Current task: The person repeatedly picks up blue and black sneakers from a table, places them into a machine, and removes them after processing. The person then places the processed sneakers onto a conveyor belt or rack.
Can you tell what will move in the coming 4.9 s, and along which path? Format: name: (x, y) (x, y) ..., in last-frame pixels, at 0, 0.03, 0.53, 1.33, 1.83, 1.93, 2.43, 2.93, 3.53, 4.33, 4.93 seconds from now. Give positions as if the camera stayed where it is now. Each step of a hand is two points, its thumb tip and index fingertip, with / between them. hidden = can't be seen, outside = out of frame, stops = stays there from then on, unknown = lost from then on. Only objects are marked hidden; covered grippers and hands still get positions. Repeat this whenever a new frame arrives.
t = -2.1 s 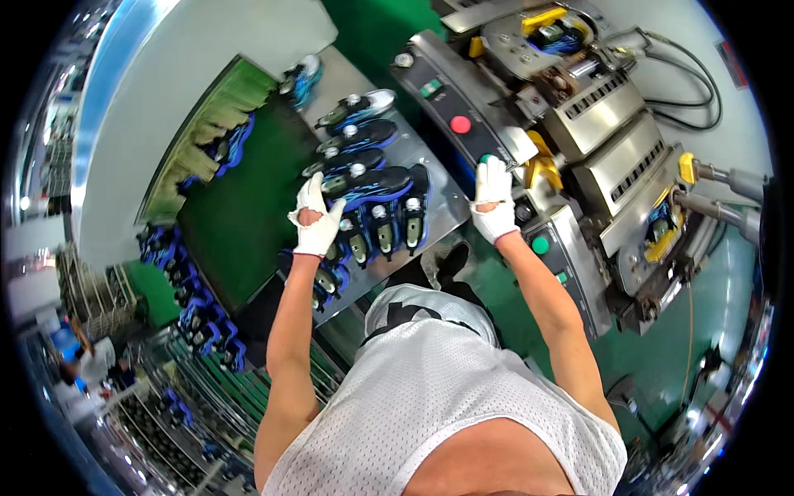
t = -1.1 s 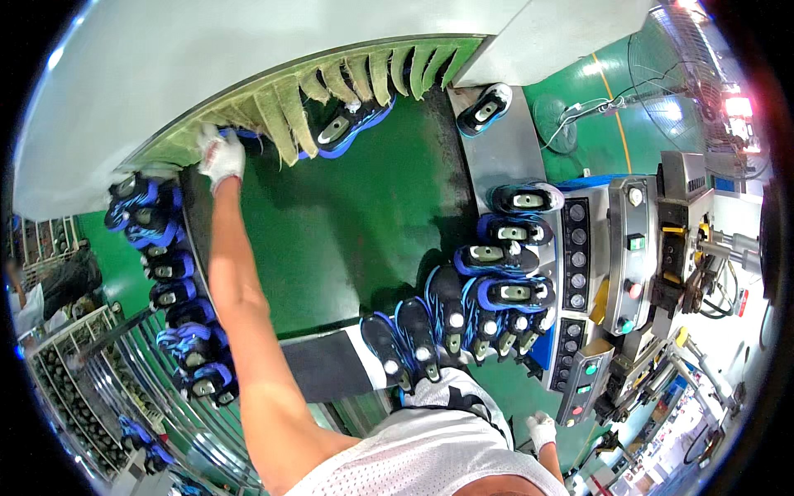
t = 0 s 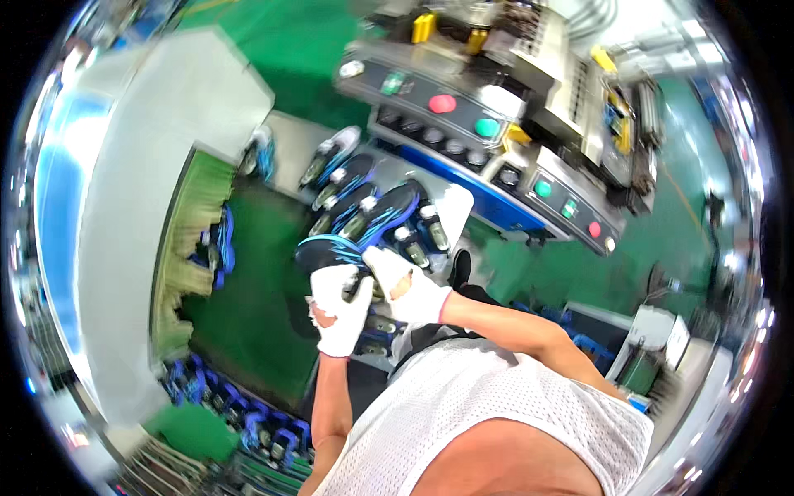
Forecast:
black and blue sneaker: (387, 213) (387, 213) (387, 213) (387, 213) (387, 213) (387, 213) (387, 213) (387, 213) (369, 215) (634, 349) (658, 372)
black and blue sneaker: (333, 255) (354, 241) (632, 221) (654, 222) (599, 114) (601, 115) (616, 118) (616, 118) hidden hidden hidden
black and blue sneaker: (615, 120) (615, 120) (615, 120) (622, 119) (498, 228) (482, 231) (445, 197) (453, 205) (477, 218) (616, 408) (640, 423)
left hand: (362, 284)/(350, 272) (382, 274)/(371, 260) (619, 153)/(619, 127) (621, 120)/(600, 107) (494, 249)/(472, 228) (488, 247)/(461, 246) (463, 218)/(437, 209) (404, 229)/(381, 205) (369, 226)/(338, 204) (640, 357)/(648, 332) (647, 377)/(658, 366)
right hand: (385, 295)/(373, 257) (387, 283)/(377, 247) (610, 247)/(602, 246) (638, 246)/(634, 243) (593, 108)/(600, 114) (589, 111)/(594, 120) (550, 171)/(568, 138) (470, 228)/(481, 192) (479, 231)/(490, 226) (604, 407)/(592, 419) (640, 419)/(641, 429)

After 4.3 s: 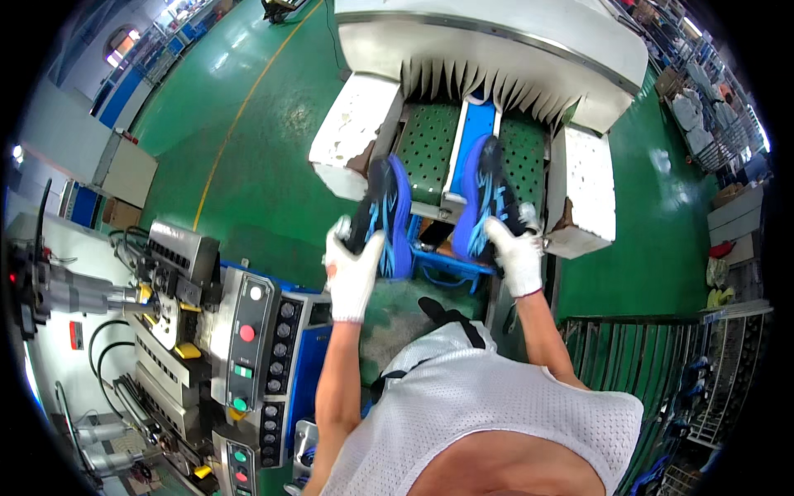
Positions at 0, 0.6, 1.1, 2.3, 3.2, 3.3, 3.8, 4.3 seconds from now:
black and blue sneaker: (385, 217) (430, 105) hidden hidden hidden hidden hidden hidden
black and blue sneaker: (486, 198) (513, 115) hidden hidden hidden hidden hidden hidden
black and blue sneaker: hidden hidden hidden (178, 453) (174, 418) (172, 414) (167, 445) (304, 488)
black and blue sneaker: outside outside outside outside (194, 409) (195, 403) (200, 412) (186, 384)
left hand: (381, 234)/(347, 221) (433, 142)/(414, 119) outside outside (183, 422)/(175, 427) (184, 416)/(174, 422) (178, 453)/(171, 461) (323, 493)/outside
right hand: (485, 231)/(511, 222) (506, 112)/(524, 98) (350, 337)/(342, 329) (316, 454)/(310, 445) (199, 409)/(206, 406) (203, 405)/(206, 398) (207, 415)/(207, 408) (179, 402)/(176, 394)

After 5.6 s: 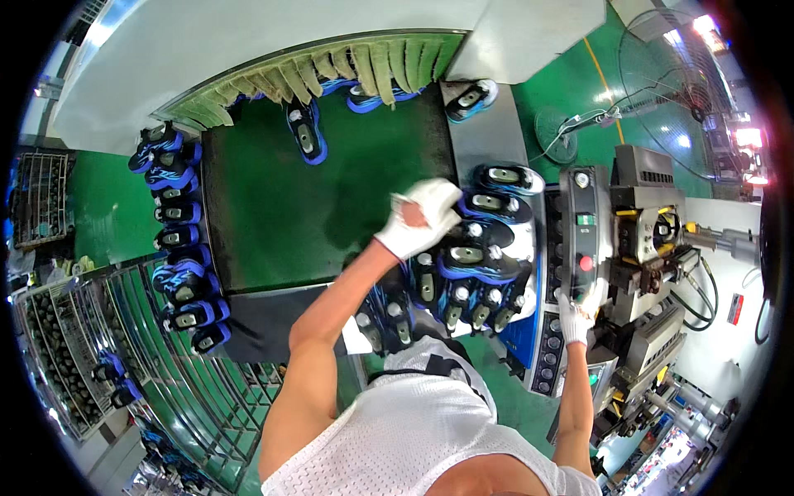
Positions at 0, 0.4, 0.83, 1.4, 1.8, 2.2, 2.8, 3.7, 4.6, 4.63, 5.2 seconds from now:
black and blue sneaker: hidden hidden hidden (642, 384) (642, 384) (634, 364) (633, 385) (525, 290) (517, 309) (516, 315) (480, 473)
black and blue sneaker: (305, 130) (310, 135) (335, 206) (568, 387) (589, 433) (566, 444) (618, 407) (631, 370) stops
black and blue sneaker: (511, 304) (511, 304) (511, 304) (511, 304) (511, 304) (511, 304) (511, 304) (511, 304) (501, 283) (502, 288) (501, 450)
left hand: (450, 215)/(449, 193) (309, 129)/(299, 114) (329, 212)/(319, 200) (590, 371)/(623, 363) (619, 393)/(635, 381) (625, 372)/(630, 352) (621, 386)/(627, 361) (516, 310)/(509, 287) (494, 313)/(491, 282) (495, 315)/(491, 284) (483, 457)/(510, 433)
right hand: (562, 301)/(592, 286) (526, 342)/(550, 330) (487, 328)/(512, 308) (553, 382)/(559, 355) (572, 445)/(575, 436) (550, 455)/(547, 452) (613, 413)/(610, 410) (598, 352)/(621, 349) (505, 317)/(520, 324) (505, 321)/(518, 328) (470, 474)/(458, 468)

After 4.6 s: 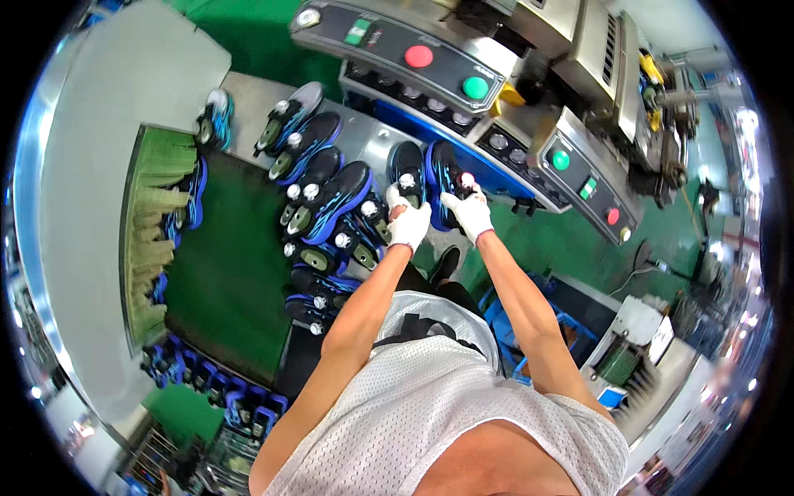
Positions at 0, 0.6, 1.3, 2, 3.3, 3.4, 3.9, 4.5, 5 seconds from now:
black and blue sneaker: (447, 180) (581, 339) (604, 411) hidden hidden hidden hidden hidden hidden
black and blue sneaker: (407, 176) (578, 303) (643, 362) hidden hidden hidden hidden hidden hidden
black and blue sneaker: (192, 193) (192, 193) (192, 193) (192, 193) (311, 244) (364, 241) (555, 141) (554, 118) (571, 99)
left hand: (428, 203)/(396, 184) (560, 329)/(567, 281) (625, 372)/(632, 360) (271, 244)/(266, 242) (297, 284)/(270, 256) (343, 274)/(318, 233) (462, 120)/(453, 76) outside outside
right hand: (443, 196)/(471, 182) (573, 348)/(562, 347) (610, 409)/(606, 421) (509, 256)/(510, 237) (386, 237)/(373, 233) (393, 230)/(373, 237) (581, 177)/(543, 134) (580, 166)/(562, 132) (573, 141)/(563, 133)

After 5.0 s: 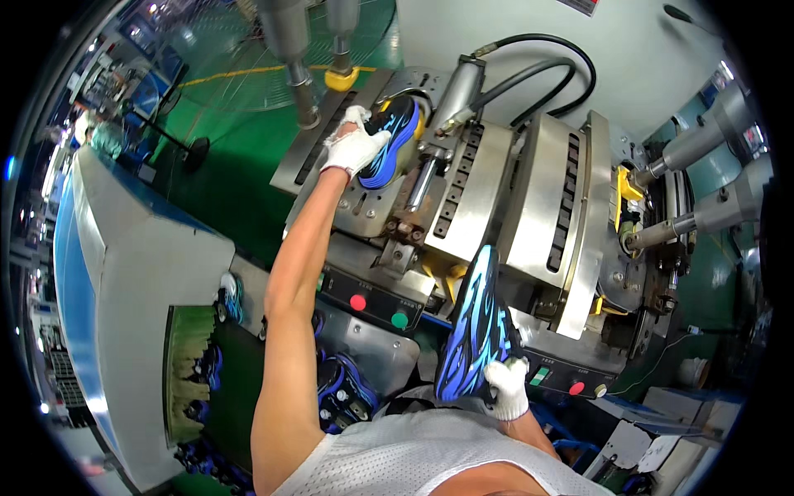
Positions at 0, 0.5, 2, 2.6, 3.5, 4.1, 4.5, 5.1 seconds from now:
black and blue sneaker: (388, 140) (316, 358) (320, 410) (330, 410) (270, 361) (273, 318) stops
black and blue sneaker: (479, 329) (380, 152) (269, 239) hidden hidden hidden hidden hidden
black and blue sneaker: (197, 410) (197, 410) (197, 410) (197, 410) (197, 410) (197, 410) (198, 411) (231, 416)
black and blue sneaker with white toe: (282, 309) (282, 309) (301, 305) (264, 295) (244, 303) stops
left hand: (387, 136)/(362, 113) (329, 379)/(305, 361) (328, 426)/(314, 411) (331, 429)/(317, 412) (275, 383)/(256, 368) (267, 333)/(252, 320) (206, 409)/(198, 404) (238, 427)/(225, 420)
right hand: (483, 363)/(483, 349) (392, 133)/(398, 129) (287, 290)/(301, 280) (249, 275)/(259, 268) (411, 395)/(419, 370) (471, 403)/(479, 383) (481, 389)/(489, 374) (482, 385)/(489, 376)

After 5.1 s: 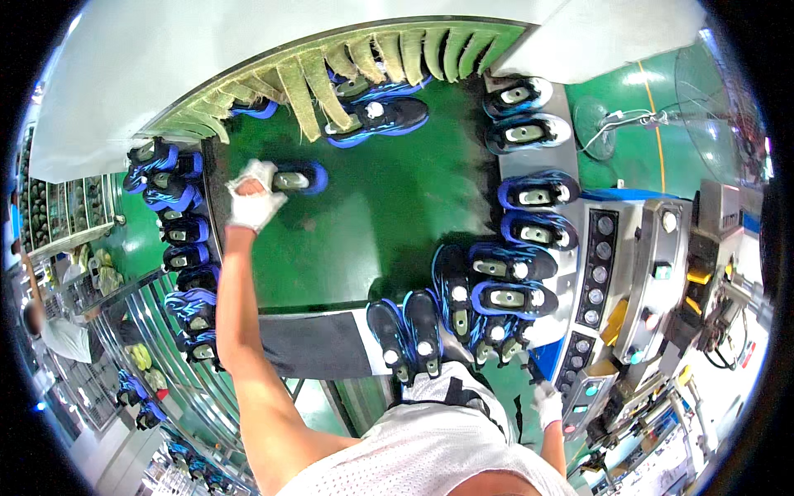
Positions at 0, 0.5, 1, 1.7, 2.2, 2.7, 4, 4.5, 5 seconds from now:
black and blue sneaker: hidden hidden (659, 435) (651, 392) (648, 399) (585, 404) (509, 383) (525, 392) (556, 333)
black and blue sneaker: (292, 177) (355, 218) (575, 389) (571, 453) (581, 446) (643, 379) hidden hidden hidden
left hand: (280, 197)/(272, 171) (346, 237)/(331, 206) (559, 398)/(588, 395) (642, 395)/(651, 374) (650, 392)/(654, 374) (560, 413)/(567, 382) (487, 392)/(485, 357) (493, 398)/(491, 362) (537, 342)/(537, 321)
right hand: (537, 389)/(540, 386) (541, 363)/(552, 344) (559, 406)/(588, 380) (555, 467)/(562, 455) (569, 458)/(570, 452) (644, 375)/(645, 378) (526, 355)/(533, 333) (528, 391)/(532, 363) (553, 336)/(543, 318)

